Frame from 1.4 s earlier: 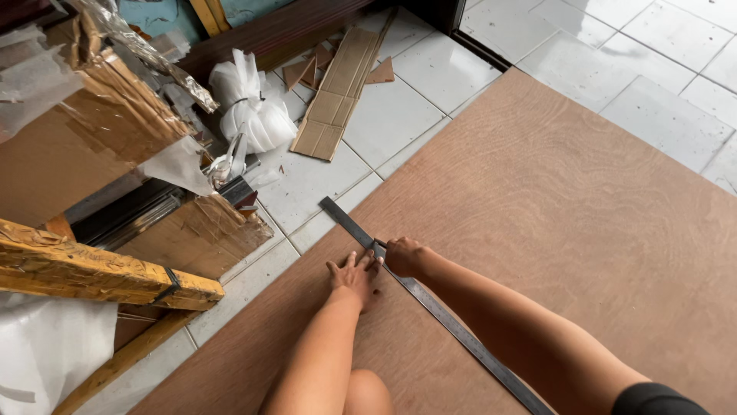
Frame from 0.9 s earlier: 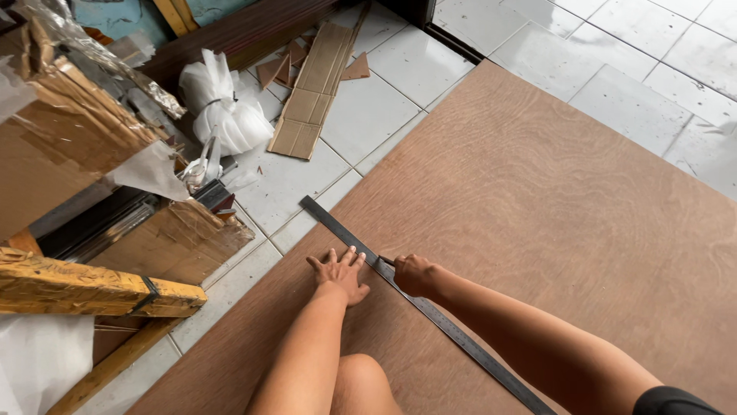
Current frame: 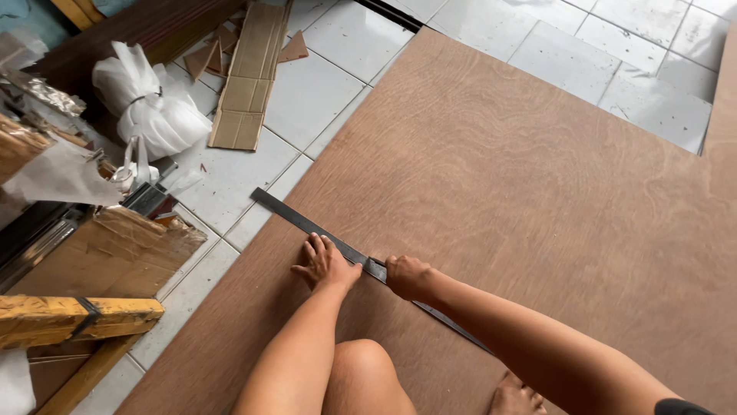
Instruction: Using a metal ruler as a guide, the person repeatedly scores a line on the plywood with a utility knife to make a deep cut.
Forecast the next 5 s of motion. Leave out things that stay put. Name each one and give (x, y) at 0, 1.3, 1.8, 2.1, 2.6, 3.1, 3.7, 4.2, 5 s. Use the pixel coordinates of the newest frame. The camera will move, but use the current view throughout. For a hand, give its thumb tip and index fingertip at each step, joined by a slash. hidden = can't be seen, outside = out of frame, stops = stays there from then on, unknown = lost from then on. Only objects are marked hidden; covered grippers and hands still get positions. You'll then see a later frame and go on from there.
long metal ruler: (382, 274) (399, 286) (398, 285) (399, 286) (410, 289) (433, 309) (570, 398) (580, 408) (572, 396)
utility knife: (380, 264) (454, 312) (494, 336) (532, 361) (554, 367) (591, 360) (610, 409) outside outside
left hand: (361, 271)/(325, 243) (362, 272)/(324, 244) (364, 271)/(324, 243) (364, 272)/(323, 243) (361, 271)/(324, 241) (377, 283)/(343, 247) (488, 381)/(456, 330) (527, 403)/(513, 356) (521, 402)/(514, 358)
right hand: (389, 278)/(395, 276) (465, 338)/(474, 331) (510, 359)/(512, 354) (549, 382)/(544, 377) (561, 387)/(544, 381) (591, 385)/(572, 373) outside outside outside

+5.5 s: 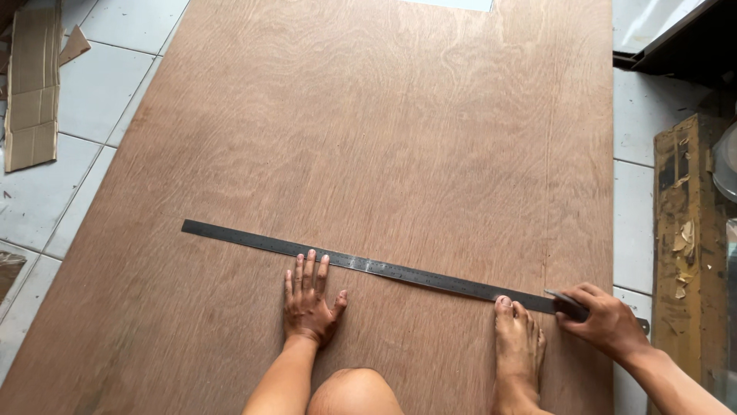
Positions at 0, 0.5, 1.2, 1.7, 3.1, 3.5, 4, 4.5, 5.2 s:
long metal ruler: (397, 273) (397, 274) (396, 274) (396, 274) (373, 268) (373, 268) (376, 271) (360, 272) (346, 268)
utility knife: (568, 302) (566, 300) (575, 301) (574, 301) (598, 305) (599, 308) (584, 271) (368, 225) (330, 255)
right hand: (556, 322)/(554, 298) (558, 323)/(555, 302) (564, 324)/(563, 303) (563, 323)/(562, 306) (588, 327)/(587, 310) (590, 328)/(589, 311) (569, 290)/(565, 284) (374, 246)/(364, 239) (344, 269)/(350, 267)

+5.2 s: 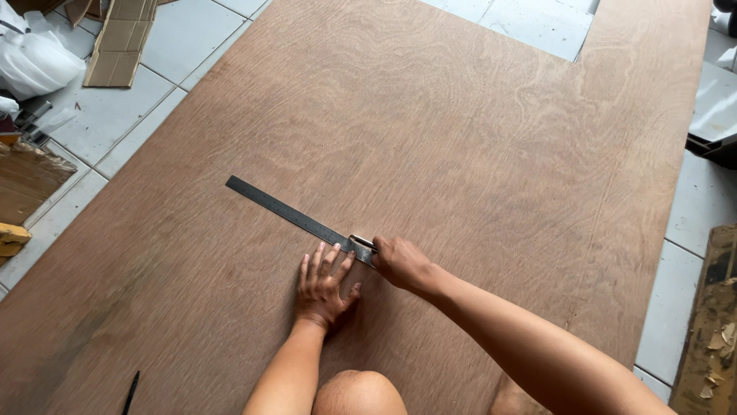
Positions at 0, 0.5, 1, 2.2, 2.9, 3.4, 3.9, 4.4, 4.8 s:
long metal ruler: (374, 261) (376, 259) (387, 267) (390, 268) (391, 267) (392, 268) (393, 268) (397, 270) (400, 271)
utility knife: (364, 243) (370, 246) (394, 261) (471, 302) (524, 329) (579, 359) (620, 381) (649, 397) (672, 412)
right hand: (374, 261)/(380, 261) (370, 261)/(384, 259) (397, 279)/(411, 278) (477, 325)/(491, 323) (537, 357)/(542, 351) (589, 382)/(600, 382) (613, 399)/(633, 399) (660, 408)/outside (673, 409)/outside

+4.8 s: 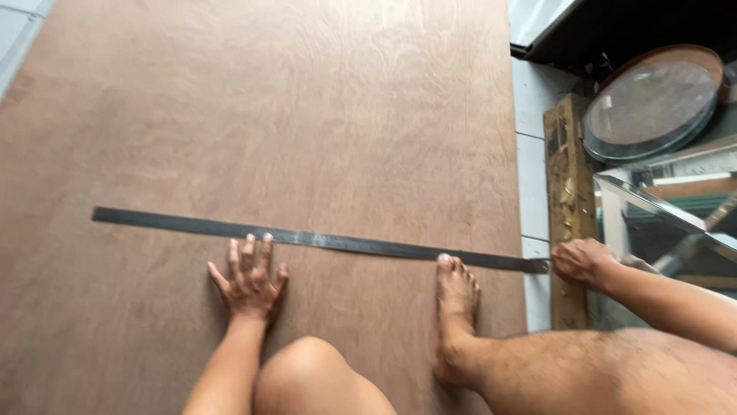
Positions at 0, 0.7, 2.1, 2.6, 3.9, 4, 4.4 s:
long metal ruler: (314, 240) (311, 244) (302, 288) (298, 293) (498, 324) (99, 377) (99, 377)
utility knife: (548, 262) (481, 212) (531, 254) (568, 284) (605, 326) (618, 323) (662, 322)
left hand: (289, 266)/(270, 235) (290, 271)/(270, 239) (270, 273)/(243, 245) (274, 283)/(241, 263) (526, 326)/(531, 331) (545, 318)/(546, 322) (601, 311)/(604, 311)
right hand: (548, 259)/(570, 271) (481, 240)/(472, 247) (526, 274)/(510, 273) (549, 289)/(537, 290) (587, 329)/(569, 339) (601, 325)/(574, 332) (638, 325)/(610, 329)

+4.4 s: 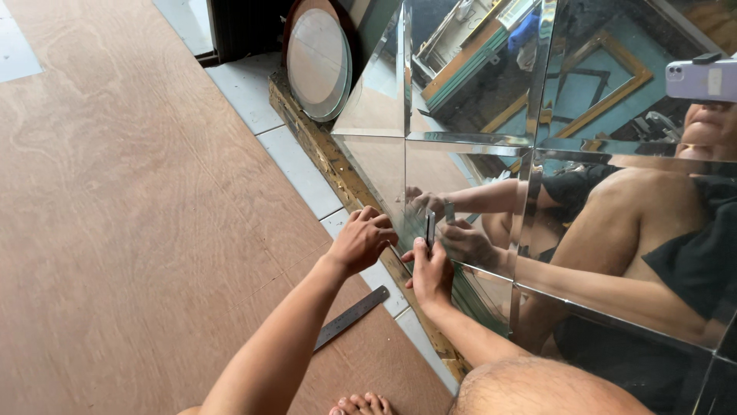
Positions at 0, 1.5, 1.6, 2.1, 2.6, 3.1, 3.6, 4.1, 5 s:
utility knife: (431, 231) (217, 276) (171, 294) outside outside outside outside outside outside
left hand: (397, 250)/(398, 249) (108, 385)/(64, 389) outside outside outside outside outside outside outside
right hand: (418, 247)/(409, 262) (213, 289)/(219, 304) (170, 311)/(179, 323) outside outside outside outside outside outside

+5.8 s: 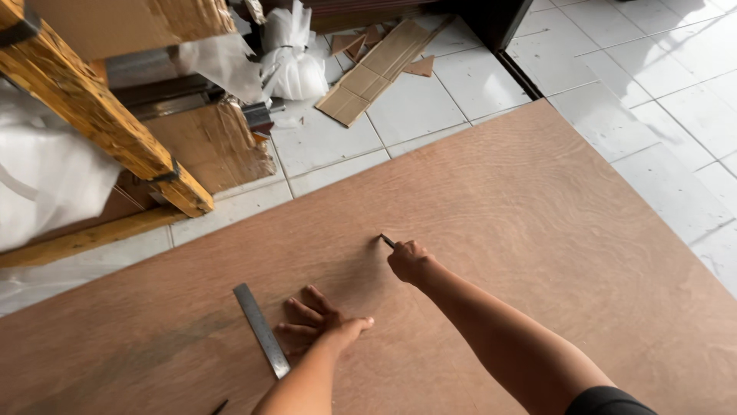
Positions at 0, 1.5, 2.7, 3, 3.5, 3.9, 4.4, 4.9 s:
utility knife: (388, 241) (406, 270) (414, 287) (418, 290) (445, 335) (460, 362) (465, 375) (466, 383)
left hand: (377, 325)/(307, 297) (306, 267)/(274, 276) (399, 370)/(366, 317) (398, 371)/(367, 317) (399, 369)/(369, 316) (396, 363)/(366, 313) (414, 400)/(418, 359) outside
right hand: (406, 272)/(400, 265) (407, 291)/(418, 288) (416, 308)/(421, 307) (424, 314)/(423, 314) (442, 352)/(455, 356) (462, 394)/(470, 396) (471, 395)/(472, 398) outside/(469, 411)

